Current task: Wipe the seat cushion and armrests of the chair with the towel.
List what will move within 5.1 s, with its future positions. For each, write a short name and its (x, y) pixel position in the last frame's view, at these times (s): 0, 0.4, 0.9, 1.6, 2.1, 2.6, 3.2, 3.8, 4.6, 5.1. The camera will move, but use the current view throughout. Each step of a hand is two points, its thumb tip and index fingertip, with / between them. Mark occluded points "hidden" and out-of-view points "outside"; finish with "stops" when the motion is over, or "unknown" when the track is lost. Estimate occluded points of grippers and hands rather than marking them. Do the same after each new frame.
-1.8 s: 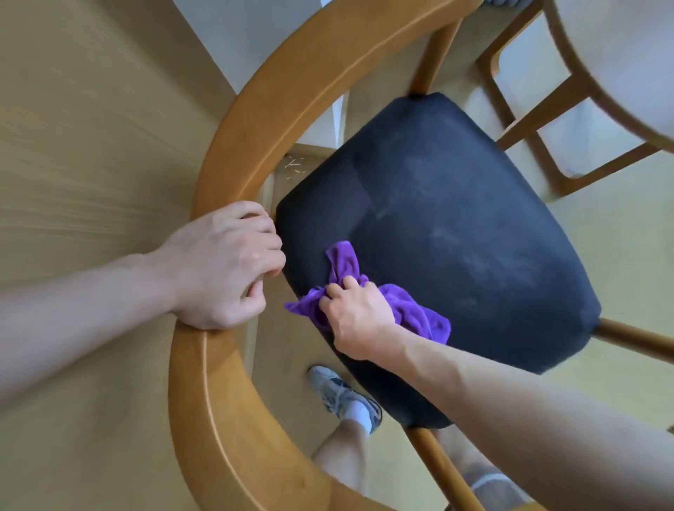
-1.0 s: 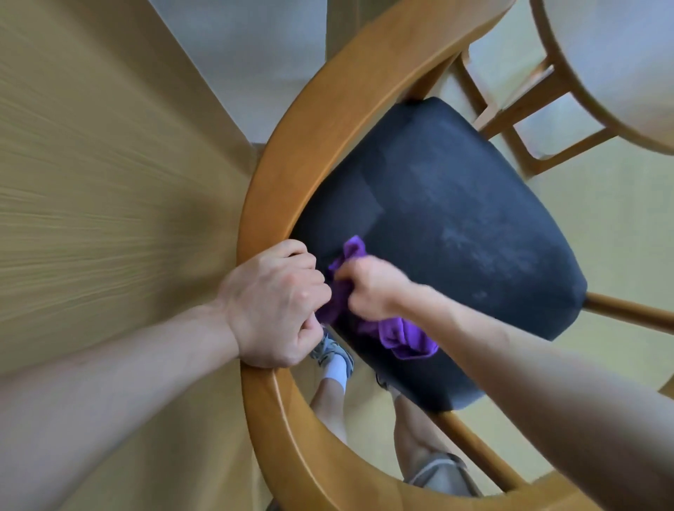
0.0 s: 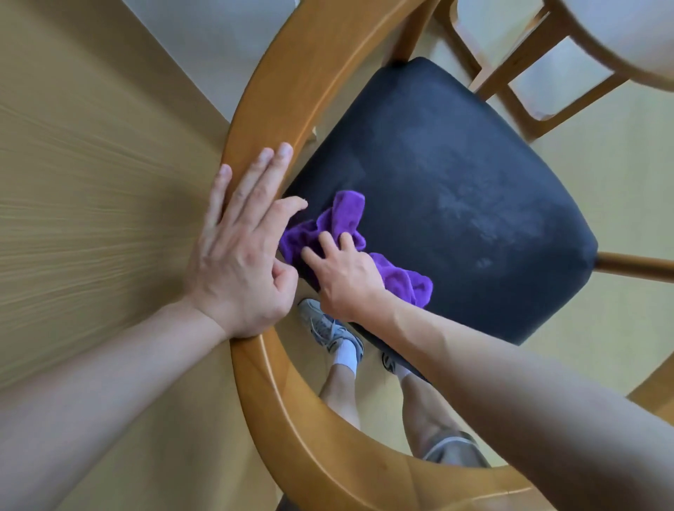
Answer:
purple towel: (356, 251) (344, 221) (358, 268) (346, 212) (353, 233) (368, 185) (363, 213) (403, 155) (427, 151) (383, 205)
left hand: (278, 261)/(302, 202) (280, 260)/(302, 208) (283, 256)/(304, 197) (282, 259)/(303, 200) (281, 262)/(302, 207) (283, 264)/(304, 219) (284, 263)/(303, 220) (285, 264)/(307, 221) (287, 262)/(307, 218) (285, 261)/(305, 216)
right hand: (327, 284)/(313, 253) (310, 244)/(301, 204) (306, 288)/(301, 274) (344, 206)/(319, 185) (310, 245)/(300, 225) (312, 201)/(307, 174) (271, 220)/(272, 199) (387, 106)/(385, 78) (398, 152)/(405, 127) (356, 215)/(353, 188)

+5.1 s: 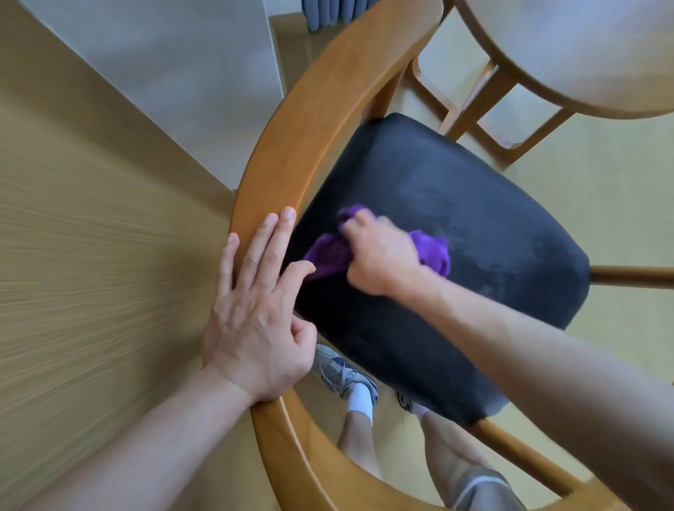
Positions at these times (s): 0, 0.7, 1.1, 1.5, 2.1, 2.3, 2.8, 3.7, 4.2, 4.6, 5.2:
purple towel: (379, 248) (372, 298) (416, 333) (376, 265) (445, 246) (413, 189) (466, 284) (431, 228) (447, 236) (397, 191) (406, 196)
left hand: (294, 317)/(309, 270) (295, 318)/(308, 275) (295, 317)/(307, 277) (298, 291)/(306, 239) (344, 181)/(373, 147) (348, 176)/(369, 148) (350, 179)/(360, 161) (352, 177)/(354, 164) (353, 176)/(354, 165) (355, 171)/(355, 162) (356, 170)/(354, 164)
right hand: (355, 260)/(348, 234) (312, 343)/(300, 306) (402, 379)/(388, 369) (347, 298)/(351, 272) (430, 227)/(428, 221) (384, 186)/(386, 162) (453, 270)/(453, 266) (401, 204)/(412, 188) (432, 215)/(444, 209) (353, 167)/(352, 142) (354, 174)/(343, 146)

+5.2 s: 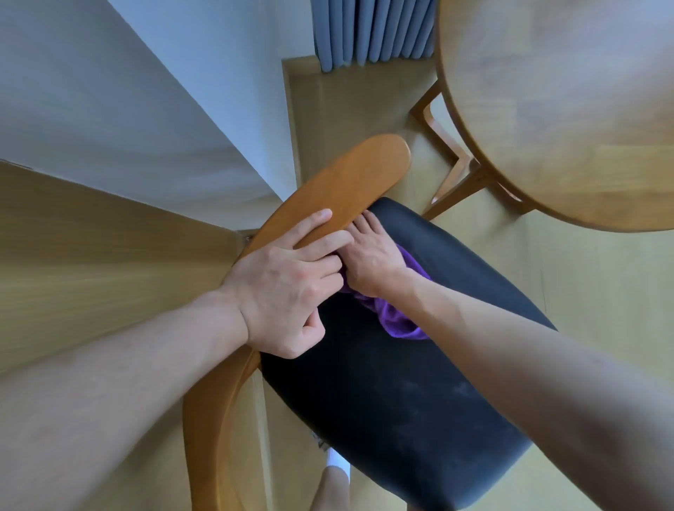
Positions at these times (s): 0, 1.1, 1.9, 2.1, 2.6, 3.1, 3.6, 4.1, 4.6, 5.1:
purple towel: (388, 287) (410, 269) (419, 261) (439, 282) (410, 256) (394, 262) (412, 256) (402, 267) (440, 288) (474, 305)
left hand: (316, 310)/(320, 293) (316, 307)/(317, 294) (315, 309)/(315, 293) (317, 303)/(316, 290) (316, 304)/(316, 290) (312, 304)/(316, 293) (314, 306)/(317, 294) (313, 304)/(314, 293) (315, 304)/(305, 295) (314, 302)/(309, 289)
right hand: (338, 261)/(330, 230) (400, 233)/(399, 212) (398, 250)/(393, 211) (438, 278)/(437, 239) (383, 241)/(374, 217) (369, 255)/(369, 227) (413, 236)/(407, 210) (338, 247)/(334, 235) (436, 300)/(443, 281) (465, 286)/(462, 256)

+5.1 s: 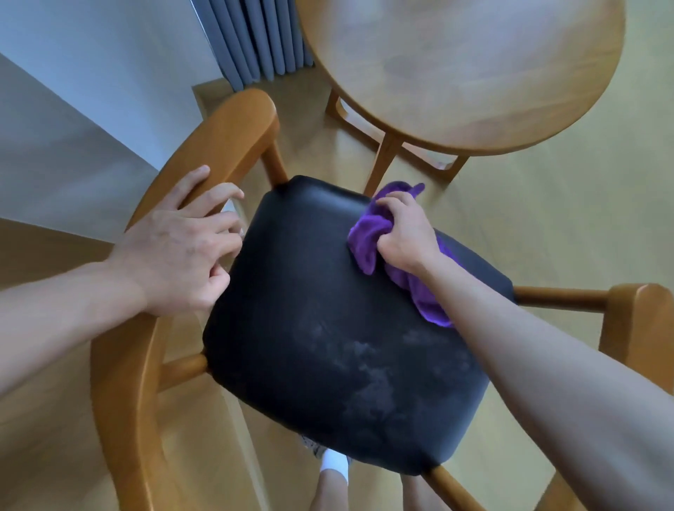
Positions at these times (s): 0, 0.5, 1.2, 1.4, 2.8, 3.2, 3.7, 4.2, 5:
purple towel: (398, 251) (454, 280) (483, 277) (479, 273) (461, 337) (427, 365) (400, 300) (407, 351) (424, 363)
left hand: (222, 267)/(219, 259) (370, 326)/(351, 242) (371, 335)/(361, 249) (371, 335)/(361, 248) (372, 337)/(361, 247) (357, 328)/(353, 259) (322, 375)/(300, 293) (324, 373)/(300, 293) (354, 411)/(323, 329)
right hand: (384, 234)/(377, 209) (456, 266)/(445, 234) (466, 298)/(459, 285) (462, 279)/(459, 266) (469, 286)/(484, 276) (383, 379)/(383, 358) (366, 280)/(373, 263) (382, 322)/(384, 318) (405, 342)/(413, 346)

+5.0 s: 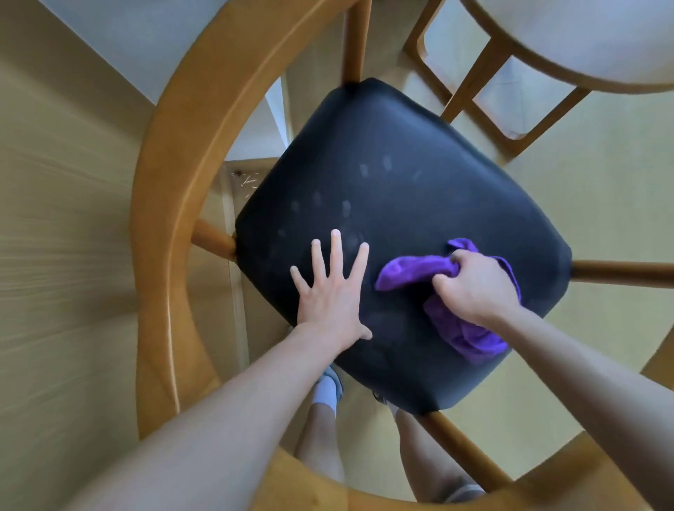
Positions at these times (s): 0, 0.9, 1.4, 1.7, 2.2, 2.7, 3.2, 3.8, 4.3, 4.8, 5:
purple towel: (458, 300) (452, 303) (450, 332) (479, 353) outside hidden outside outside outside outside outside
left hand: (370, 332)/(360, 240) (376, 342)/(344, 277) (373, 380)/(344, 340) (452, 385)/(396, 348) outside unknown
right hand: (443, 276)/(451, 281) (411, 272)/(417, 266) (442, 371)/(404, 361) (484, 381)/(443, 355) unknown

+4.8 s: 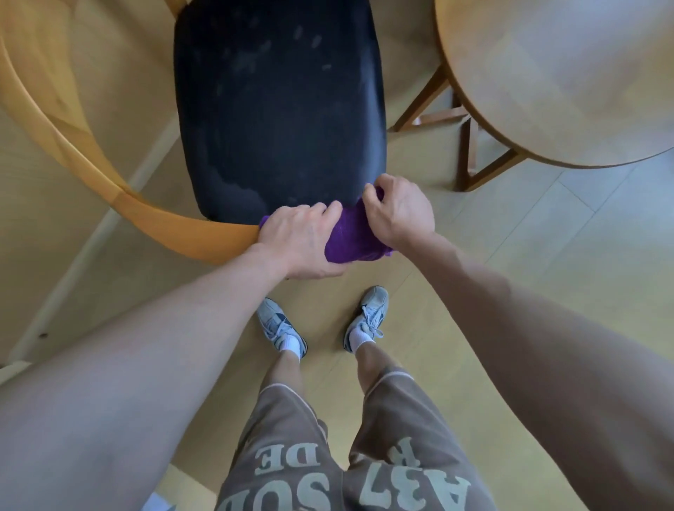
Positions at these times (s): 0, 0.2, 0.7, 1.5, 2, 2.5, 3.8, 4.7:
purple towel: (342, 234) (347, 235) (348, 234) (340, 234) (341, 230) (327, 232) (305, 244) (311, 240)
left hand: (353, 263)/(328, 224) (353, 259)/(327, 220) (355, 253)/(327, 219) (366, 252)/(324, 231) (360, 257)/(332, 227) (333, 263)/(309, 222) (292, 274)/(273, 232) (318, 269)/(288, 223)
right hand: (372, 184)/(383, 207) (397, 162)/(399, 176) (362, 187)/(382, 213) (369, 199)/(383, 215) (377, 195)/(384, 213) (379, 192)/(384, 195) (297, 226)/(333, 221) (327, 219)/(355, 222)

